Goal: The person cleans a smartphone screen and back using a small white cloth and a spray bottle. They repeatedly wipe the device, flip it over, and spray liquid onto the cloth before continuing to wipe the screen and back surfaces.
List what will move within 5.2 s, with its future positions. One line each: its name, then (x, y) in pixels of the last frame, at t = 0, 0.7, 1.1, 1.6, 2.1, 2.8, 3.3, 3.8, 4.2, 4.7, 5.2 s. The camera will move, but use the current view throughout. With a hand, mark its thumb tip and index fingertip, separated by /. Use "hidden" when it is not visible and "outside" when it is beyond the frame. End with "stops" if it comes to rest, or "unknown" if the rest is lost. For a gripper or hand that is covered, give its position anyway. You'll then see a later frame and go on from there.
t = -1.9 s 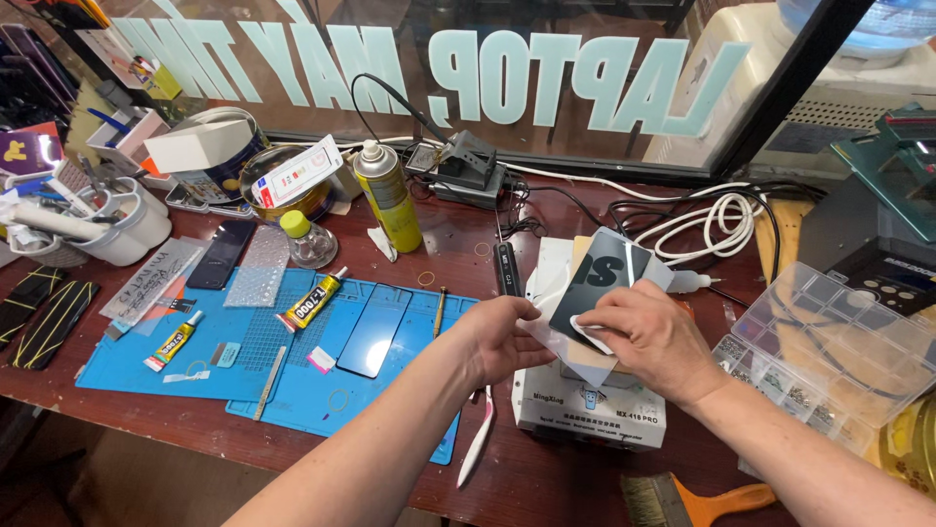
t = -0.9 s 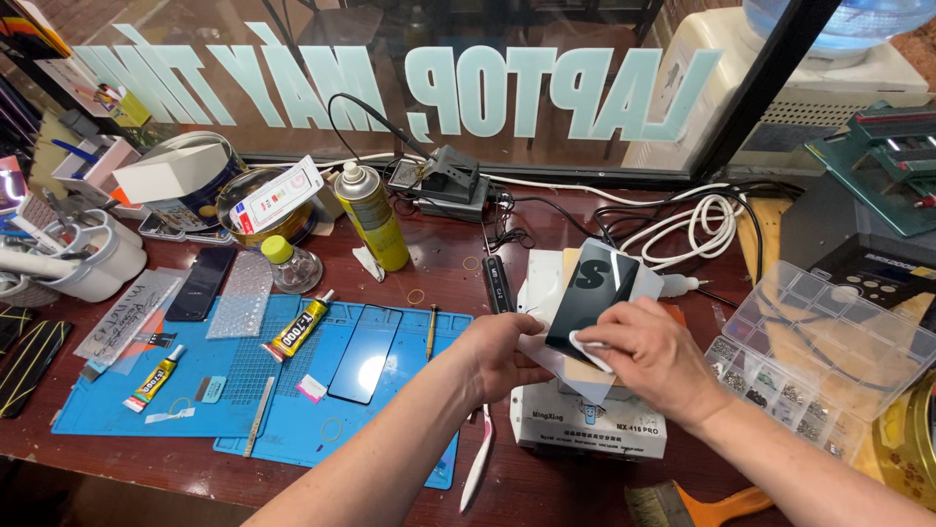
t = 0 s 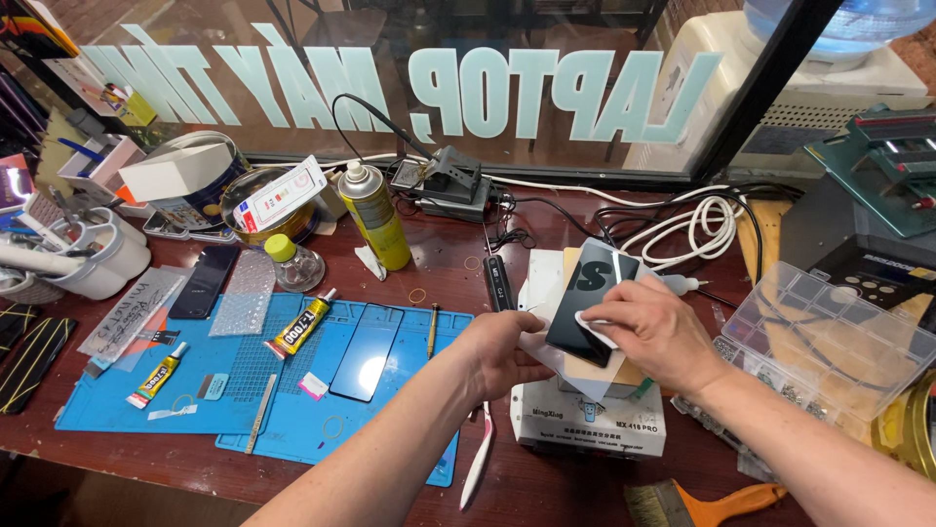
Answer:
small white cloth: (592, 328) (584, 351) (569, 339) (578, 305) (584, 283) (562, 345) (563, 345) (581, 353) (578, 348) (590, 344) (620, 263)
right hand: (594, 333)/(582, 322) (591, 351)/(578, 340) (573, 333)/(562, 323) (579, 305)/(579, 300) (582, 278)/(583, 274) (569, 347)/(557, 336) (573, 350)/(560, 337) (592, 357)/(580, 343) (584, 350)/(576, 341) (593, 351)/(586, 340) (618, 260)/(619, 256)

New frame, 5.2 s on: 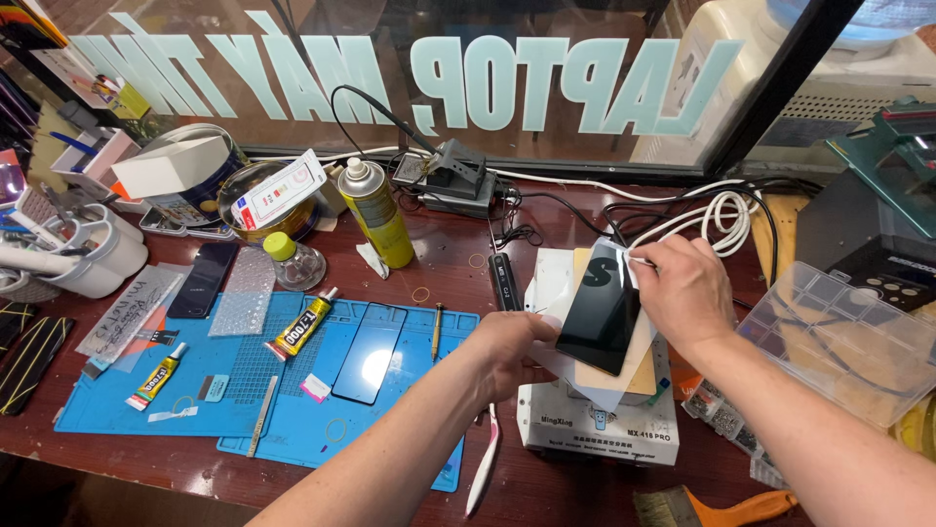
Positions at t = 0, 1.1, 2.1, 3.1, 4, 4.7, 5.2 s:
small white cloth: (633, 266) (595, 269) (562, 348) (573, 343) (612, 254) (622, 265) (610, 347)
right hand: (632, 263)/(632, 258) (597, 264)/(596, 261) (572, 350)/(564, 338) (576, 335)/(568, 328) (614, 253)/(611, 248) (623, 262)/(620, 258) (612, 350)/(607, 343)

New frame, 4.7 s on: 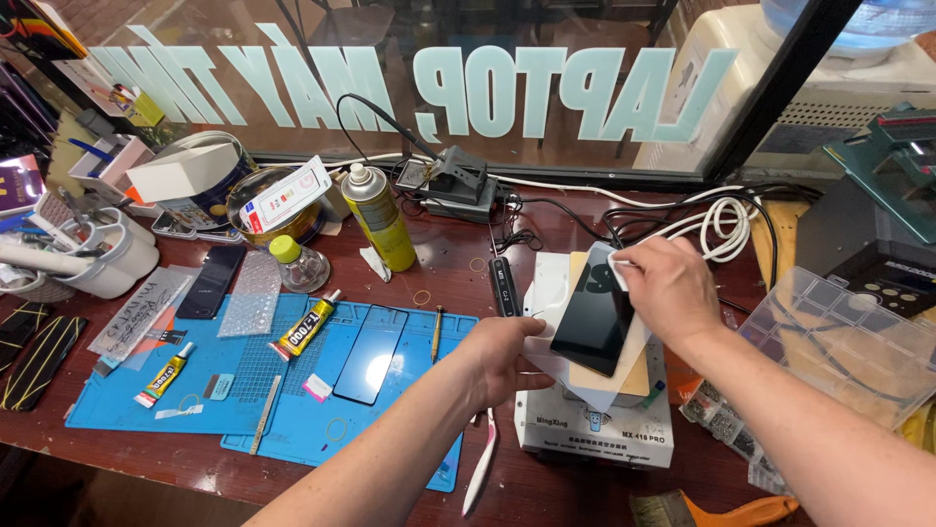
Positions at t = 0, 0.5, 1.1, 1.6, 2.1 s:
small white cloth: (619, 269) (605, 350) (733, 248) (628, 271) (478, 300)
left hand: (539, 323)/(552, 335) (540, 324)/(555, 337) (498, 298)/(502, 289) (494, 322)/(491, 321) (392, 363)/(357, 333)
right hand: (620, 266)/(617, 263) (607, 353)/(603, 346) (751, 246)/(717, 236) (642, 228)/(607, 244) (468, 252)/(461, 269)

